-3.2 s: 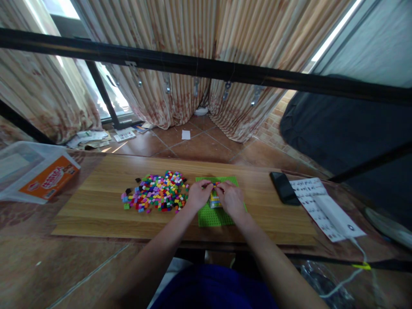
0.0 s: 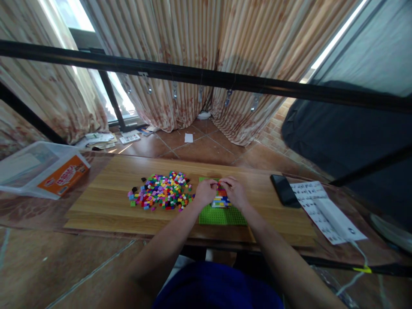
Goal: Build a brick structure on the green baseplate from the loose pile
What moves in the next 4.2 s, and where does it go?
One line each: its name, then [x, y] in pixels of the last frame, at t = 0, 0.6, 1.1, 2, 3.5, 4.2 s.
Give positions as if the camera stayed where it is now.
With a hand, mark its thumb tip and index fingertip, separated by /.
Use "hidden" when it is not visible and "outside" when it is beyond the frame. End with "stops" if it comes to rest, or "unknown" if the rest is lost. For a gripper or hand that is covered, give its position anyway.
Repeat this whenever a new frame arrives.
small red brick: [219, 186] [223, 187] [223, 198] [222, 185] [219, 186] [215, 207]
left hand: [215, 186]/[221, 186] [222, 188]/[223, 187] [211, 204]/[214, 207] [199, 213]/[200, 217] [197, 212]/[198, 215] [214, 208]/[214, 207]
right hand: [221, 182]/[217, 184] [224, 188]/[223, 187] [227, 198]/[225, 198] [222, 184]/[218, 187] [220, 185]/[216, 182] [215, 210]/[213, 208]

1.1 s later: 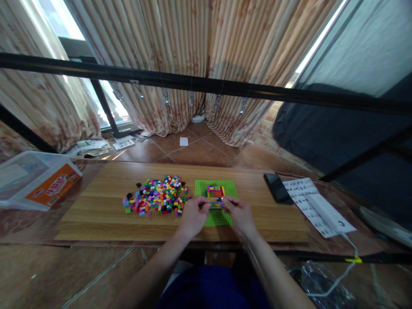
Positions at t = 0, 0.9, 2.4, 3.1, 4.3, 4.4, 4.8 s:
small red brick: [219, 200] [216, 187] [214, 188] [211, 209] [213, 189] stops
left hand: [207, 206]/[210, 209] [196, 216]/[197, 220] [194, 215]/[195, 219] [210, 210]/[210, 209] [209, 187]/[214, 186] [209, 187]/[215, 186] [212, 187]/[215, 189]
right hand: [222, 199]/[220, 200] [217, 186]/[213, 189] [216, 187]/[211, 185] [211, 212]/[209, 210] [216, 189]/[213, 190] stops

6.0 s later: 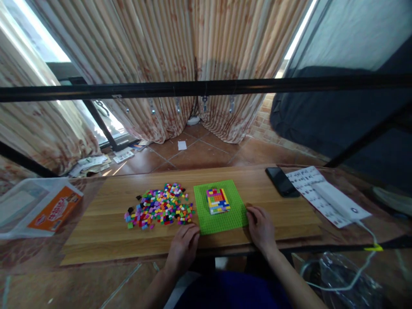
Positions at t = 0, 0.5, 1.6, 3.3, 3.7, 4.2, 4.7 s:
left hand: [197, 235]/[201, 230] [189, 230]/[193, 227] [191, 225]/[192, 223] [162, 169]/[158, 175] [157, 169]/[156, 170] [168, 182]/[168, 181] [175, 185]/[176, 183]

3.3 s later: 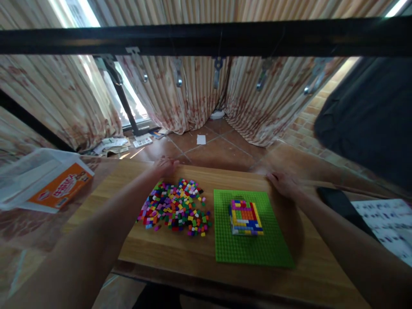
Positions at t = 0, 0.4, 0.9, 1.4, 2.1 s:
small dark brick: hidden hidden hidden [198, 193] [231, 206]
left hand: [178, 162]/[173, 168] [173, 161]/[172, 162] [184, 183]/[184, 180] [193, 188]/[194, 184] [232, 206]/[229, 198]

